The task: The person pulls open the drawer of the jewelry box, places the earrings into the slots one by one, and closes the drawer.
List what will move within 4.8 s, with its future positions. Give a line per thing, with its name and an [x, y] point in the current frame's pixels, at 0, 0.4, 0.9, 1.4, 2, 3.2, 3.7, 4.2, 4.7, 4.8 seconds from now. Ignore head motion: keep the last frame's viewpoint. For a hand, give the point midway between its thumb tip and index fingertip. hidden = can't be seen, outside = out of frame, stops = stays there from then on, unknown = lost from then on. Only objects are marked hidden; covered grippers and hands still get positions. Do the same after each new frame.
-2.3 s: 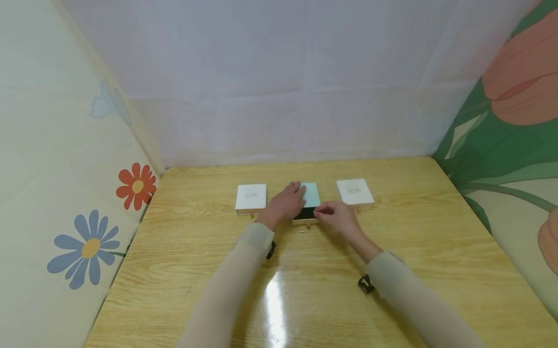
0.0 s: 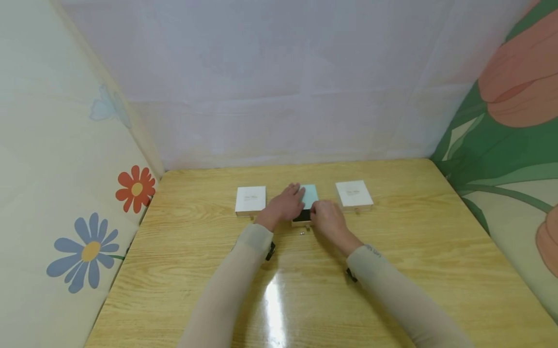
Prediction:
small silver earring: [303, 233] [303, 233] [303, 233] [303, 233] [303, 233] hidden hidden [305, 226] [311, 219] [311, 219]
right hand: [318, 216] [317, 219] [320, 217] [328, 213] [316, 226] [306, 239] [312, 240] [310, 227] [315, 222] [315, 221]

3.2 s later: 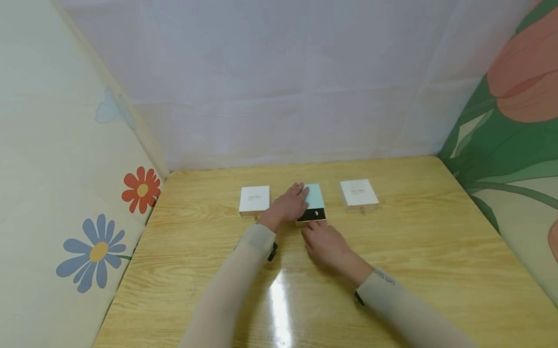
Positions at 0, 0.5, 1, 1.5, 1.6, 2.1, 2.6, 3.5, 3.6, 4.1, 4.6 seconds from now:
small silver earring: hidden hidden [309, 226] [315, 218] [315, 218] [314, 215] [308, 213] stops
right hand: [310, 239] [316, 240] [314, 227] [319, 221] [319, 221] [320, 218] [314, 216] stops

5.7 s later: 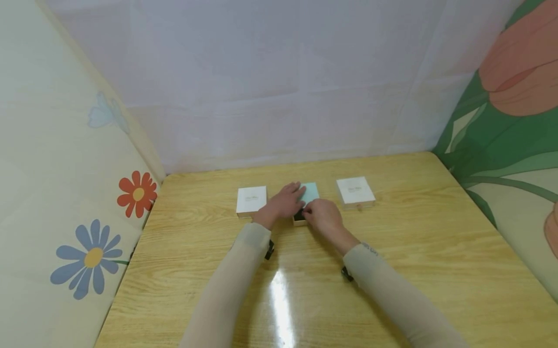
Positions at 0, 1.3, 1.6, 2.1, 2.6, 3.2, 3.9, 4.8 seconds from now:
right hand: [309, 216] [317, 208] [320, 211] [321, 223] [318, 226] [311, 228] [311, 226] [310, 222]

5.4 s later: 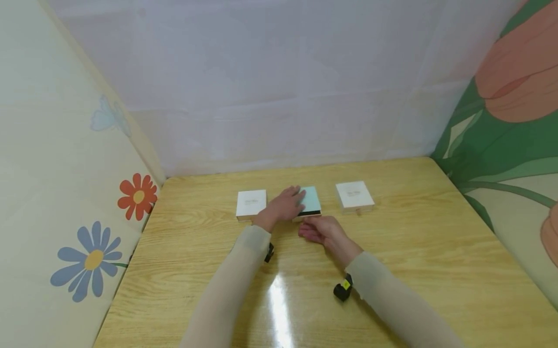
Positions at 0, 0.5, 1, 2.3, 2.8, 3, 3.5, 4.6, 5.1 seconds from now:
right hand: [307, 222] [307, 220] [306, 218] [306, 217] [307, 219] [306, 221] [294, 225] [267, 226] [258, 225]

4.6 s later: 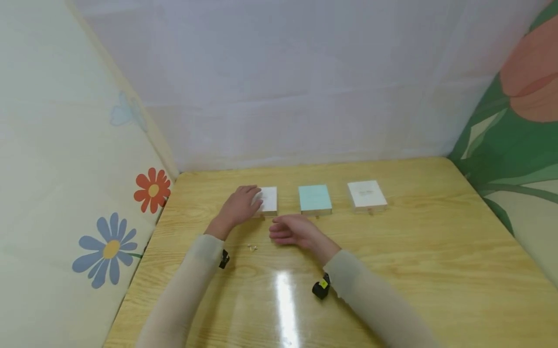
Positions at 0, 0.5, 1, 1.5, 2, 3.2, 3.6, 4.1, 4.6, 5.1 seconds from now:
right hand: [277, 223] [268, 222] [264, 220] [262, 219] [262, 219] [262, 226] [262, 230] [262, 234] stops

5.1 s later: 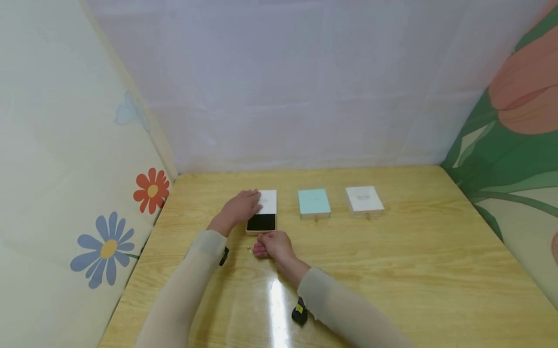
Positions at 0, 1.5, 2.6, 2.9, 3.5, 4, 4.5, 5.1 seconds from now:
right hand: [261, 240] [262, 249] [256, 251] [256, 251] [256, 250] [258, 251] [260, 249] [263, 242]

